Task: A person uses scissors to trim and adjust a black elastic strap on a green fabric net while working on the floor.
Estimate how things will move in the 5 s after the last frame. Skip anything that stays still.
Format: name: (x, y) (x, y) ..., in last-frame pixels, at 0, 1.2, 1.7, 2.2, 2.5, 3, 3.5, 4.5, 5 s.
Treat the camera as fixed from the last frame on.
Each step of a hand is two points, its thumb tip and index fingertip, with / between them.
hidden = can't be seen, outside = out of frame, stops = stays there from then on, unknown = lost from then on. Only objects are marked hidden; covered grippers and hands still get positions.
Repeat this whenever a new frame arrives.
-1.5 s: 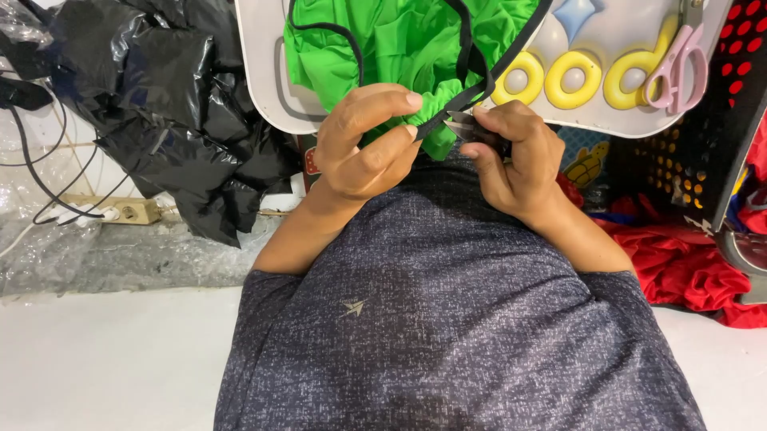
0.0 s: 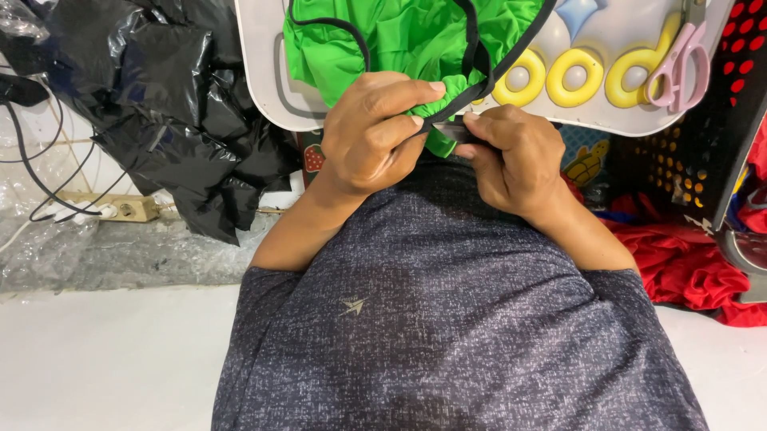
green fabric cover with black elastic trim: (413, 48) (408, 47) (410, 49) (406, 50) (408, 49) (410, 50) (406, 49) (408, 47) (410, 33)
black thread snips: (461, 131) (466, 125) (456, 124) (478, 124) (476, 128) (470, 131) (488, 124) (501, 115) (479, 111)
left hand: (426, 104)/(411, 122) (436, 111)/(416, 115) (429, 120)/(414, 116) (433, 109)/(412, 117) (432, 111)/(415, 121) (431, 110)/(415, 122) (429, 116)/(408, 117) (422, 103)/(424, 92) (421, 93)/(409, 83)
right hand: (455, 140)/(475, 123) (462, 129)/(479, 114) (456, 130)/(472, 113) (471, 131)/(498, 109) (464, 137)/(491, 114) (460, 137)/(483, 112) (480, 130)/(506, 107) (491, 124)/(517, 94) (467, 119)/(483, 84)

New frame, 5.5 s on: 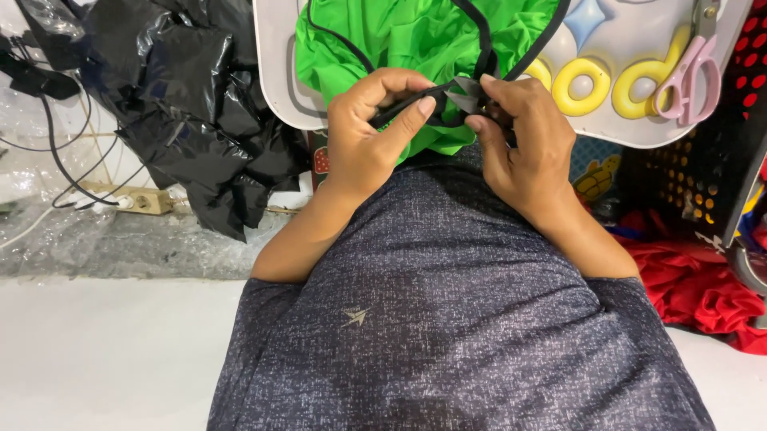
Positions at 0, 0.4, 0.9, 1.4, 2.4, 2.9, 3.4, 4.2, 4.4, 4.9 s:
black thread snips: (482, 105) (495, 116) (491, 127) (489, 129) (500, 127) (498, 124) (495, 124) (479, 131) (482, 132) (502, 124)
left hand: (429, 108)/(430, 91) (426, 105)/(419, 98) (435, 100)/(440, 113) (434, 99)/(437, 113) (436, 101)/(441, 114) (439, 102)/(439, 111) (434, 107)/(422, 101) (436, 99)/(428, 114) stops
right hand: (474, 111)/(487, 82) (483, 126)/(503, 95) (483, 140)/(496, 111) (483, 134)/(495, 115) (485, 134)/(502, 108) (488, 128)/(503, 108) (477, 131)/(493, 101) (469, 136)/(484, 115) (469, 136)/(488, 114) (491, 131)/(511, 106)

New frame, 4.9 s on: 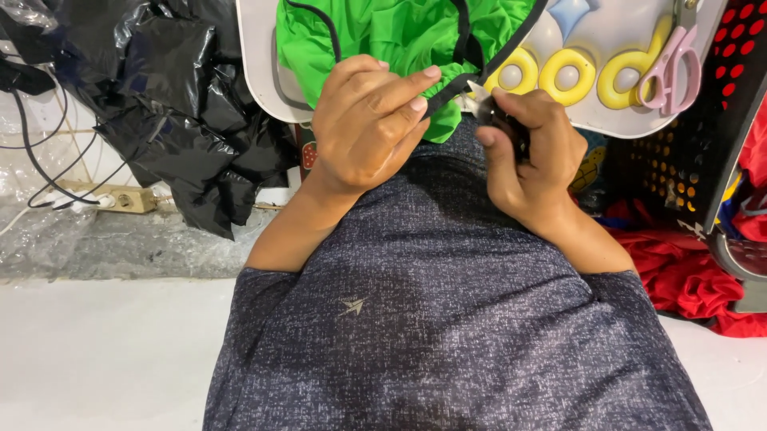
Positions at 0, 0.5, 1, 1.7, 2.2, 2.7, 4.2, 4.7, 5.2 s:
green fabric cover with black elastic trim: (405, 38) (409, 37) (411, 35) (396, 47) (409, 50) (407, 44) (416, 49) (413, 53) (409, 50)
black thread snips: (494, 115) (520, 100) (505, 88) (530, 77) (521, 83) (533, 67) (517, 134) (517, 138) (511, 131)
left hand: (428, 91)/(419, 107) (425, 103)/(397, 110) (411, 82)/(420, 61) (455, 132)/(461, 114) (400, 80)/(347, 6) (417, 101)/(417, 92) (396, 88)/(386, 110) (397, 89)/(383, 110) (382, 82)/(369, 105)
right hand: (482, 122)/(502, 97) (492, 105)/(526, 70) (473, 73)/(494, 68) (499, 51)/(503, 49) (489, 83)/(490, 84) (498, 67)/(496, 70) (508, 76)/(517, 89) (512, 77)/(511, 95) (505, 76)/(519, 85)

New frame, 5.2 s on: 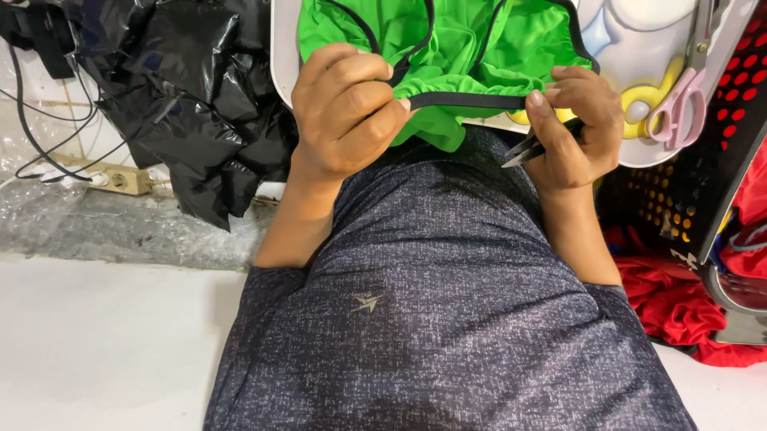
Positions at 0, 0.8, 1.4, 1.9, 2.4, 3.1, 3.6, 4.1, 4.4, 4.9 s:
black thread snips: (532, 146) (535, 139) (534, 149) (530, 157) (532, 152) (535, 134) (540, 140) (539, 121) (573, 86) (577, 76)
left hand: (417, 85)/(404, 105) (410, 77)/(403, 100) (427, 77)/(435, 84) (458, 114)/(466, 95) (442, 107)/(435, 99) (436, 94)/(435, 96) (440, 99)/(442, 97) (457, 91)/(459, 87) (438, 101)/(453, 106) (442, 119)/(456, 114)
right hand: (531, 93)/(546, 103) (539, 84)/(552, 94) (542, 77)/(541, 92) (526, 89)/(533, 100) (533, 89)/(533, 94) (535, 80)/(540, 83) (498, 104)/(533, 94) (527, 105)/(524, 86) (529, 80)/(538, 72) (527, 68)/(540, 63)

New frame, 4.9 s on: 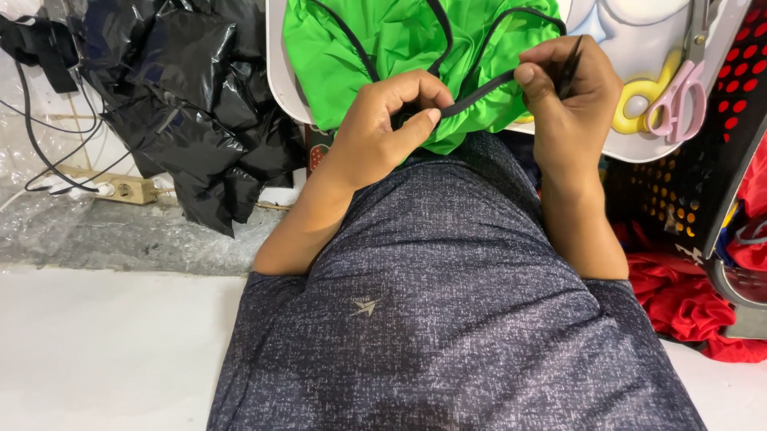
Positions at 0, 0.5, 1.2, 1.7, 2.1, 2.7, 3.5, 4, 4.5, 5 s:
black thread snips: (568, 72) (555, 73) (473, 120) (472, 119) (498, 116) (553, 104) (521, 112) (510, 100) (505, 99) (531, 109)
left hand: (434, 120)/(448, 114) (437, 114)/(442, 108) (440, 110)/(444, 107) (440, 110)/(444, 110) (441, 110)/(446, 109) (421, 123)/(424, 113) (463, 121)/(458, 113) (430, 104)/(429, 108) (429, 107)/(425, 110) (418, 111)/(426, 111)
right hand: (518, 66)/(531, 61) (536, 85)/(554, 40) (477, 125)/(484, 98) (481, 121)/(483, 102) (493, 126)/(512, 100) (511, 95)/(521, 91) (498, 115)/(499, 105) (498, 110)/(518, 77) (500, 106)/(510, 81) (495, 96)/(498, 92)

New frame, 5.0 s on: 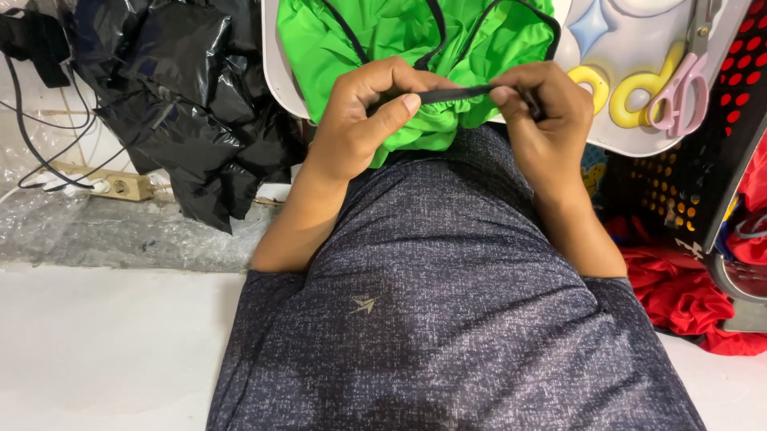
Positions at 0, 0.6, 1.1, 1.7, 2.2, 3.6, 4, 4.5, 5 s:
green fabric cover with black elastic trim: (419, 50) (421, 53) (426, 51) (409, 52) (414, 25) (404, 36) stops
black thread snips: (531, 103) (554, 92) (555, 114) (592, 46) (567, 83) (495, 78) (494, 79) (504, 81) (492, 81)
left hand: (416, 106)/(425, 106) (408, 109)/(405, 114) (414, 92)/(412, 83) (412, 125)/(403, 111) (410, 43)/(442, 59) (425, 73)/(448, 68) (425, 75)/(446, 68) (425, 75)/(447, 67) (426, 78)/(451, 74)
right hand: (494, 90)/(498, 87) (518, 76)/(526, 84) (509, 79)/(523, 74) (542, 23)/(557, 2) (518, 65)/(528, 44) (481, 86)/(504, 65) (480, 88)/(501, 67) (485, 91)/(513, 66) (478, 89)/(502, 72)

